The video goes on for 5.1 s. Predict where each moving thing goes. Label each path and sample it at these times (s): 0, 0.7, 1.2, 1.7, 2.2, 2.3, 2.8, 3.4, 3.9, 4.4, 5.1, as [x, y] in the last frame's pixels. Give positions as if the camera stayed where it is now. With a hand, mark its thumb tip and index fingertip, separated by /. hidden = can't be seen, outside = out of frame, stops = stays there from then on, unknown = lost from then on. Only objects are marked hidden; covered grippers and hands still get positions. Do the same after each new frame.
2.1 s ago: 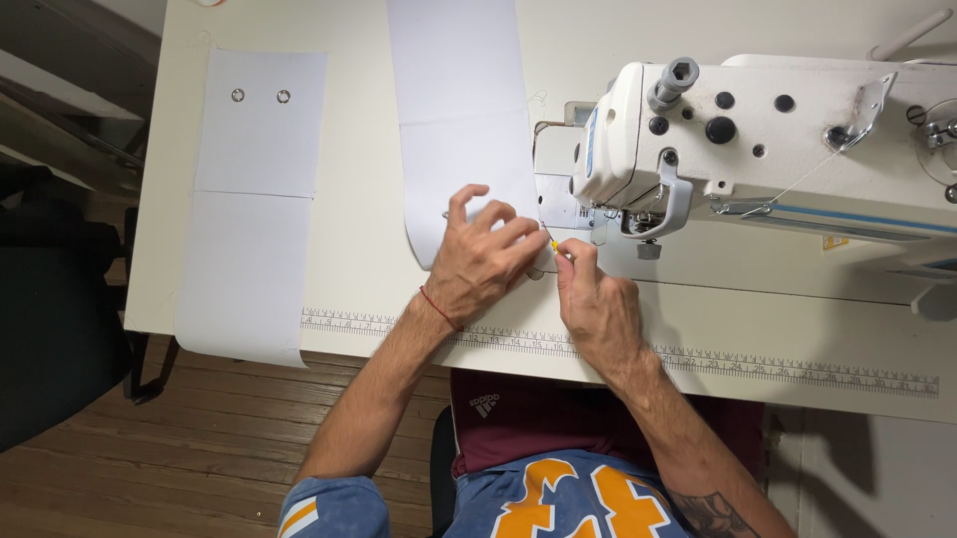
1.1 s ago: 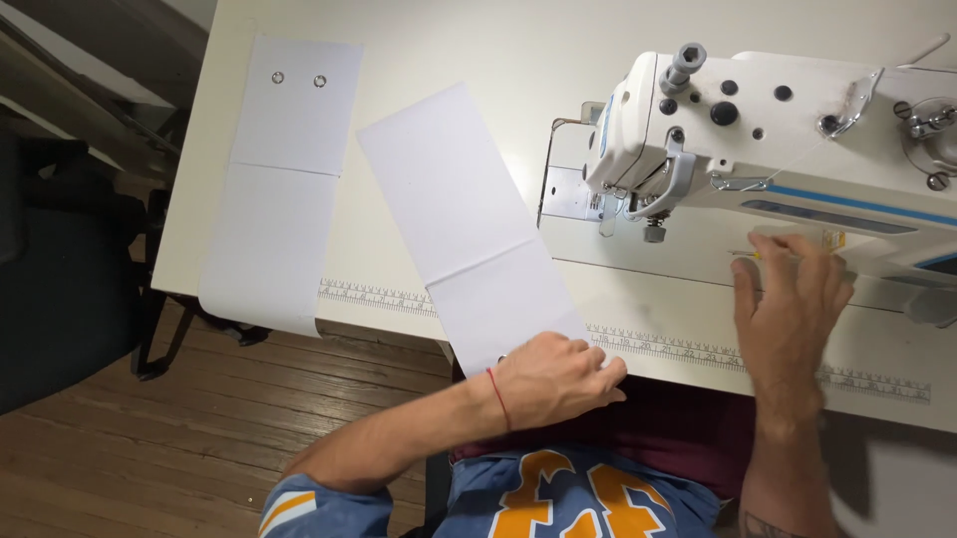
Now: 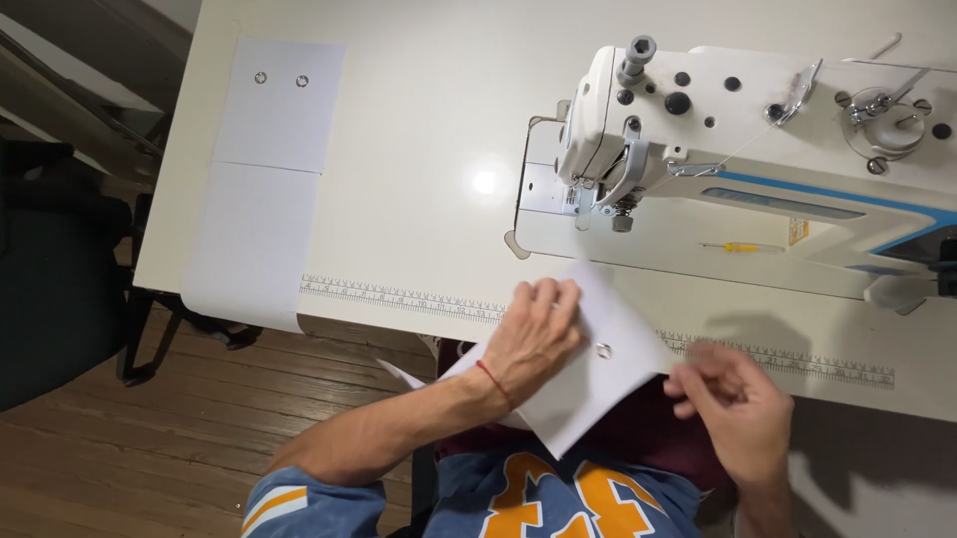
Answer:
white fabric strip with two eyelets: [546, 400] [507, 350] [507, 349] [509, 348] [509, 347] [511, 347] [512, 350] [506, 331] [504, 341] [496, 348] [496, 339]
left hand: [557, 317]/[552, 311] [563, 181]/[554, 179] [529, 217]/[529, 215] [557, 200]/[556, 194] [558, 204]/[553, 203] [550, 189]/[545, 187] [557, 161]/[555, 164] [557, 241]/[560, 226] [555, 331]/[566, 234] [550, 358]/[564, 230] [548, 347]/[561, 219]
right hand: [676, 373]/[689, 348] [532, 359]/[540, 317] [533, 358]/[539, 317] [533, 357]/[540, 317] [535, 357]/[541, 318] [535, 358]/[543, 318] [536, 359]/[543, 316] [540, 300]/[529, 253] [540, 396]/[558, 351] [531, 405]/[536, 415] [531, 395]/[546, 412]

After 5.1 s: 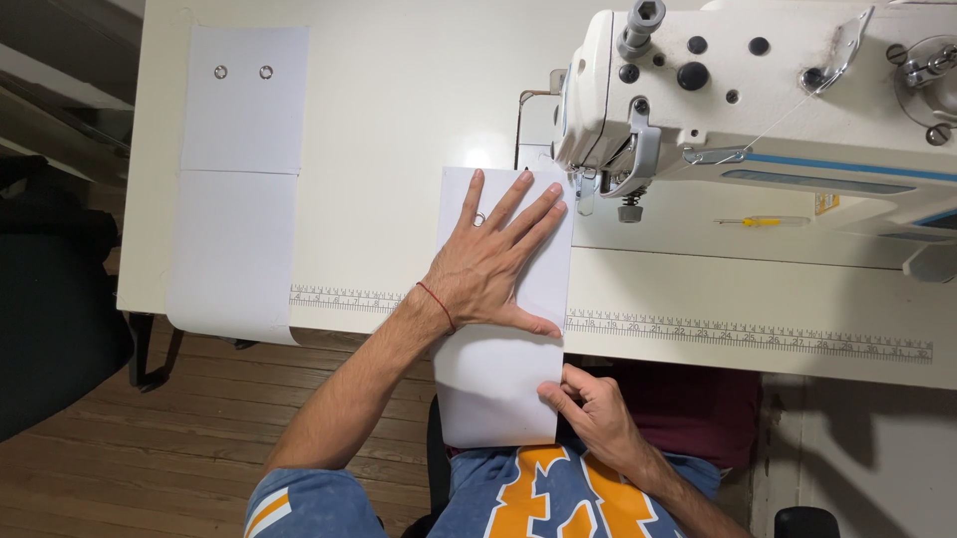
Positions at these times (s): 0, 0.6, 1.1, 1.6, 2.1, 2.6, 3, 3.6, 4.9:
white fabric strip with two eyelets: [502, 335] [502, 334] [498, 335] [501, 336] [500, 333] [499, 333] [497, 333] [500, 335] [503, 297]
left hand: [558, 344]/[565, 204] [558, 344]/[564, 203] [554, 345]/[562, 203] [566, 342]/[570, 202] [556, 343]/[565, 202] [555, 346]/[561, 205] [554, 346]/[562, 206] [556, 344]/[563, 202] [560, 310]/[564, 167]
right hand: [543, 388]/[559, 404] [543, 387]/[561, 404] [585, 365]/[580, 380] [631, 181]/[625, 183] [846, 277]/[886, 255] [830, 277]/[840, 269] [830, 276]/[851, 268] [552, 394]/[562, 374] [546, 391]/[553, 400]

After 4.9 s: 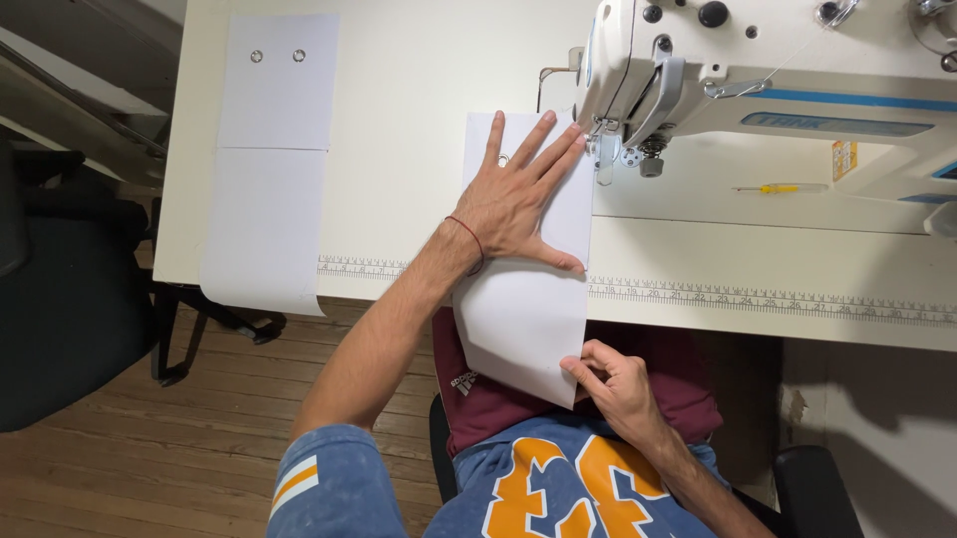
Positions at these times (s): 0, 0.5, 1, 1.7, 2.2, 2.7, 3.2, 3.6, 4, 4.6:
white fabric strip with two eyelets: [523, 269] [522, 254] [522, 240] [526, 220] [529, 216] [529, 209] [529, 197] [530, 189] [527, 181] [528, 169]
left hand: [580, 278]/[583, 138] [583, 259]/[587, 119] [585, 245]/[583, 113] [586, 221]/[589, 82] [588, 208]/[592, 119] [583, 202]/[581, 127] [584, 182]/[600, 96] [586, 176]/[591, 100] [581, 167]/[591, 90] [582, 152]/[597, 63]
right hand: [566, 364]/[572, 374] [561, 360]/[576, 375] [561, 358]/[573, 372] [553, 375]/[591, 382] [582, 276]/[584, 259] [581, 276]/[584, 250] [576, 275]/[580, 247] [591, 291]/[592, 239] [870, 238]/[914, 210] [874, 245]/[940, 210]

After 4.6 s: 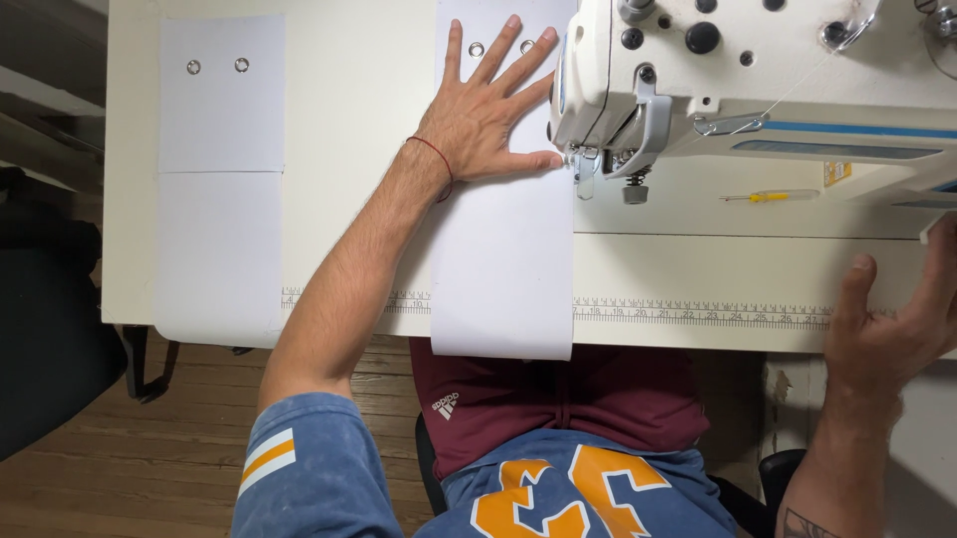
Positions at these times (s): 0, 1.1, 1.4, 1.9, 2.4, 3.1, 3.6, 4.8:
white fabric strip with two eyelets: [505, 179] [503, 167] [503, 166] [505, 165] [455, 180] [408, 219] [410, 220] [424, 298]
yellow seam ripper: [769, 196] [769, 196] [769, 196] [767, 216] [737, 242] [494, 209] [488, 204] [444, 293]
left hand: [562, 165]/[575, 64] [554, 143]/[558, 47] [410, 36]/[397, 1] [475, 81]/[462, 36] [385, 112]/[384, 75] [325, 183]/[313, 148] [332, 183]/[320, 148] [361, 184]/[346, 141]
right hand: [872, 258]/[943, 223] [883, 272]/[916, 246] [782, 243]/[807, 196] [774, 232]/[779, 223] [740, 261]/[747, 244] [496, 222]/[496, 199] [492, 216]/[490, 196] [454, 293]/[449, 278]

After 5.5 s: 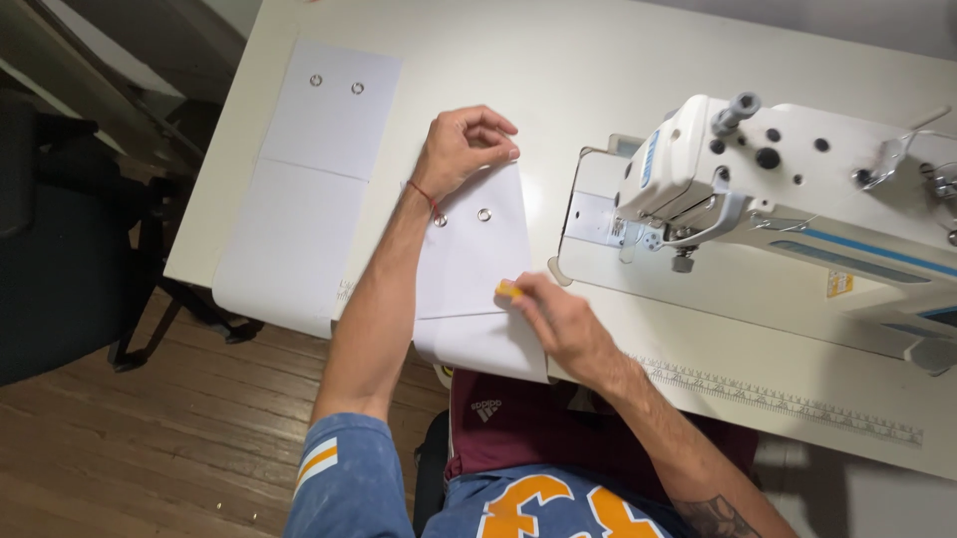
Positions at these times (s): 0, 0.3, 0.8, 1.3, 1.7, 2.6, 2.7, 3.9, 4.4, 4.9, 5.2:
white fabric strip with two eyelets: [476, 308] [475, 309] [477, 310] [476, 309] [480, 310] [479, 310] [479, 311] [480, 309] [452, 359] [343, 298] [292, 191]
yellow seam ripper: [508, 290] [517, 197] [518, 191] [515, 184] [521, 187] [513, 191] [515, 187] [515, 191] [499, 226] [400, 84] outside
left hand: [515, 157]/[517, 130] [515, 154]/[512, 129] [518, 150]/[498, 139] [518, 156]/[493, 148] [513, 148]/[480, 138] [512, 148]/[472, 139] [512, 148]/[469, 139] [446, 322]/[405, 343] [425, 385]/[430, 354] [287, 377]/[226, 276] [207, 318]/[169, 294]
right hand: [513, 303]/[512, 292] [515, 210]/[523, 209] [513, 201]/[528, 209] [514, 191]/[525, 201] [523, 199]/[533, 207] [515, 202]/[528, 210] [515, 199]/[527, 208] [526, 197]/[520, 227] [464, 291]/[503, 253] [383, 153]/[407, 112] [335, 54]/[366, 14]

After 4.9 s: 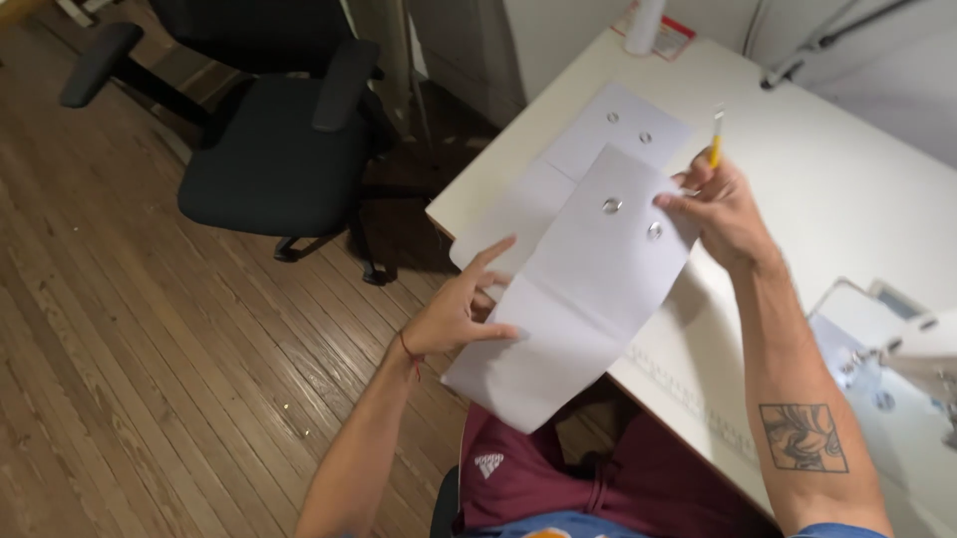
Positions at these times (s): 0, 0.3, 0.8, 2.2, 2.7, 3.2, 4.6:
white fabric strip with two eyelets: [576, 299] [570, 195] [567, 191] hidden hidden hidden hidden
yellow seam ripper: [715, 152] [712, 55] [696, 82] hidden hidden hidden hidden
left hand: [517, 340]/[511, 238] [465, 261]/[444, 229] [454, 262]/[436, 246] outside outside outside outside
right hand: [661, 199]/[704, 176] [653, 105]/[703, 86] [665, 105]/[695, 114] unknown

